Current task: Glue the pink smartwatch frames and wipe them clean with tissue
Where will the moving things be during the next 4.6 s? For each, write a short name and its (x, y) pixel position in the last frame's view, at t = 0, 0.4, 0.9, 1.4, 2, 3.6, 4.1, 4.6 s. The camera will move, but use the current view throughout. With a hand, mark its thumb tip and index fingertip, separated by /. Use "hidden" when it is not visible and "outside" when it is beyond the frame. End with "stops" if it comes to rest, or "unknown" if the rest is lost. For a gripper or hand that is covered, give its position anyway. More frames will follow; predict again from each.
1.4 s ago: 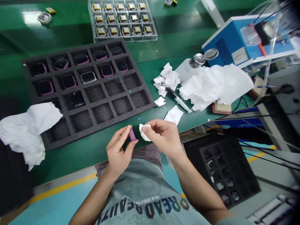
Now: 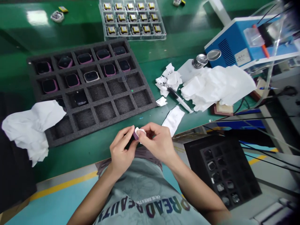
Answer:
pink smartwatch frame: (135, 135) (135, 135) (133, 134) (130, 133) (132, 133) hidden hidden (138, 129)
small folded white tissue: (139, 131) (137, 125) (141, 136) (145, 126) (136, 126) (141, 129) (140, 114) (228, 67)
left hand: (135, 138)/(137, 126) (136, 139)/(136, 127) (136, 139)/(133, 125) stops
right hand: (140, 134)/(140, 138) (137, 127)/(138, 131) (140, 134)/(140, 137) (145, 120)/(146, 126) (133, 120)/(137, 125) (138, 133)/(140, 130) (139, 113)/(142, 116) (254, 40)/(223, 67)

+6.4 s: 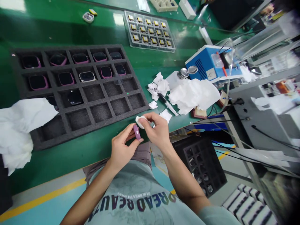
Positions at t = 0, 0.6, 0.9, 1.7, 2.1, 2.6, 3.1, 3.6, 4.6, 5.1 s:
pink smartwatch frame: (137, 132) (138, 131) (139, 134) (138, 133) (138, 131) (139, 133) (140, 134) (140, 137) (139, 132) (139, 134)
small folded white tissue: (140, 121) (144, 135) (140, 124) (141, 120) (144, 126) (152, 129) (153, 125) (154, 122) (144, 140) (143, 120)
left hand: (142, 139)/(137, 123) (139, 138)/(138, 123) (137, 138)/(140, 124) (142, 140)/(139, 124) (144, 141)/(139, 121) (142, 140)/(140, 125) (143, 142)/(142, 126) (141, 144)/(144, 129) (142, 141)/(137, 127) (142, 142)/(138, 129)
right hand: (142, 119)/(142, 122) (144, 135)/(142, 138) (140, 125)/(139, 128) (143, 120)/(141, 124) (146, 123)/(143, 125) (153, 128)/(148, 130) (156, 124)/(148, 128) (157, 122)/(150, 125) (148, 136)/(145, 139) (145, 120)/(145, 124)

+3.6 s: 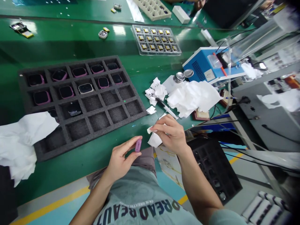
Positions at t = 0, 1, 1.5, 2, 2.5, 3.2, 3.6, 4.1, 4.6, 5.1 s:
pink smartwatch frame: (138, 146) (137, 140) (138, 142) (135, 145) (131, 147) (136, 143) (134, 142) (130, 141) (133, 139) (134, 145)
small folded white tissue: (150, 130) (142, 148) (141, 127) (132, 137) (129, 141) (146, 134) (141, 135) (138, 141) (142, 136) (129, 144)
left hand: (140, 152)/(142, 137) (141, 149)/(135, 135) (141, 150)/(136, 136) (139, 150)/(135, 137) (138, 149)/(134, 139) (139, 149)/(133, 139) (138, 148)/(131, 139) (139, 147)/(126, 138) (139, 148)/(128, 136) (138, 150)/(133, 137)
right hand: (153, 129)/(147, 133) (145, 144)/(143, 147) (143, 127)/(143, 131) (134, 135)/(133, 138) (136, 138)/(135, 141) (147, 131)/(146, 134) (143, 131)/(142, 134) (138, 137)/(138, 140) (143, 133)/(143, 137) (131, 140)/(129, 144)

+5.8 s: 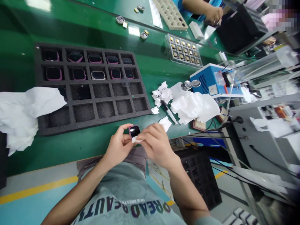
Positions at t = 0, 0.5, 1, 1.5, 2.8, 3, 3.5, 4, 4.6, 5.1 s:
pink smartwatch frame: (134, 131) (134, 131) (135, 132) (134, 131) (137, 134) (136, 133) (137, 135) (137, 136) (137, 132) (142, 126)
small folded white tissue: (135, 139) (155, 131) (149, 119) (133, 139) (142, 122) (154, 121) (153, 130) (144, 144) (138, 135) (158, 122)
left hand: (140, 142)/(133, 128) (141, 139)/(130, 127) (142, 140)/(131, 127) (141, 142)/(135, 128) (141, 141)/(135, 128) (140, 141)/(135, 128) (141, 145)/(136, 129) (142, 148)/(139, 129) (142, 145)/(140, 126) (149, 140)/(143, 115)
right hand: (141, 137)/(139, 140) (156, 131)/(155, 135) (151, 118)/(150, 122) (136, 134)/(134, 138) (143, 121)/(142, 124) (153, 120)/(153, 123) (153, 130)/(154, 132) (143, 142)/(143, 144) (140, 134)/(140, 137) (159, 120)/(159, 125)

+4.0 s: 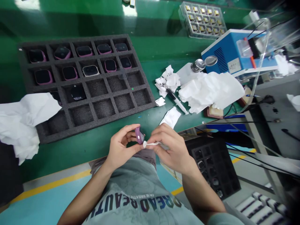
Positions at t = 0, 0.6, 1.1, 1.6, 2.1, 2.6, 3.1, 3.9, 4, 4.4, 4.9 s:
pink smartwatch frame: (140, 136) (139, 131) (142, 126) (177, 134) (164, 130) (148, 117) (148, 114) (147, 128) (151, 136) (147, 131) (149, 135)
small folded white tissue: (147, 144) (140, 134) (162, 117) (175, 124) (182, 127) (163, 125) (176, 116) (150, 136) (149, 130) (169, 96) (182, 86)
left hand: (146, 148)/(140, 127) (147, 144)/(142, 123) (152, 140)/(143, 113) (191, 160)/(185, 107) (183, 160)/(162, 114) (167, 136)/(144, 107) (148, 119)/(146, 106) (155, 141)/(148, 125) (156, 142)/(150, 125) (154, 141)/(149, 124) (156, 145)/(149, 127)
right hand: (146, 142)/(147, 145) (142, 133)/(142, 136) (163, 115)/(163, 120) (175, 120)/(174, 125) (183, 122)/(182, 129) (164, 121)/(166, 128) (178, 115)/(177, 120) (151, 131)/(148, 134) (150, 128)/(148, 131) (174, 92)/(175, 95) (187, 79)/(181, 84)

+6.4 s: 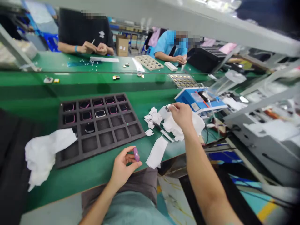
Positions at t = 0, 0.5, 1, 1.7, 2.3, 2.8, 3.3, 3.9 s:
small folded white tissue: (169, 108) (138, 144) (143, 145) (145, 151) (141, 157) (145, 148) stops
right hand: (168, 109)/(166, 111) (141, 147)/(139, 150) (142, 145)/(141, 147) (146, 150)/(144, 151) (143, 152)/(141, 155) (145, 148)/(145, 150) (144, 148)/(143, 151) (144, 145)/(143, 147)

